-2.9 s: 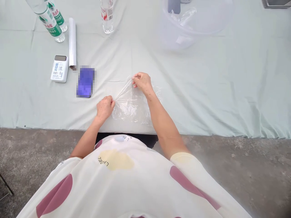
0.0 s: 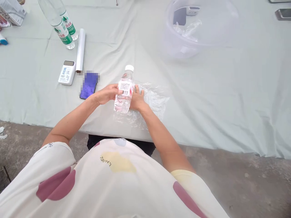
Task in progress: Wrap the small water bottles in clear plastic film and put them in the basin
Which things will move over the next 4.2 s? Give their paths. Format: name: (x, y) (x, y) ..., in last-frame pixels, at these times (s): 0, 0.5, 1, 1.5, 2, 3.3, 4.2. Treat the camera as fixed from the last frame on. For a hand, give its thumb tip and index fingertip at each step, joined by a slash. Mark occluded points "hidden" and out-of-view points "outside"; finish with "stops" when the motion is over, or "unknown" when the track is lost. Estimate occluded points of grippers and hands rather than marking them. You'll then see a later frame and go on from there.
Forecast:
small water bottle with white cap and red label: (125, 91) (125, 103) (127, 105) (128, 105) (127, 105) (123, 103) (124, 103)
sheet of clear plastic film: (141, 106) (141, 106) (140, 108) (139, 106) (138, 104) (141, 102) (137, 112)
left hand: (124, 91)/(128, 91) (126, 102)/(127, 102) (131, 103)/(125, 102) (133, 106)/(125, 102) (132, 105)/(125, 103) (114, 114)/(112, 117) (118, 116)/(117, 111)
right hand: (120, 108)/(124, 87) (123, 108)/(126, 89) (139, 97)/(131, 94) (135, 84)/(133, 75) (138, 75)/(137, 71) (118, 113)/(123, 99) (130, 91)/(122, 91)

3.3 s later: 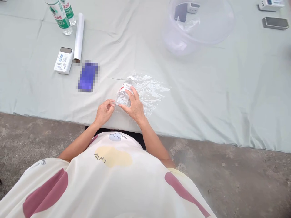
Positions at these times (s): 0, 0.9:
sheet of clear plastic film: (141, 94) (136, 104)
left hand: (113, 106)/(112, 109) (118, 108)/(117, 103)
right hand: (118, 105)/(124, 91) (130, 83)/(122, 83)

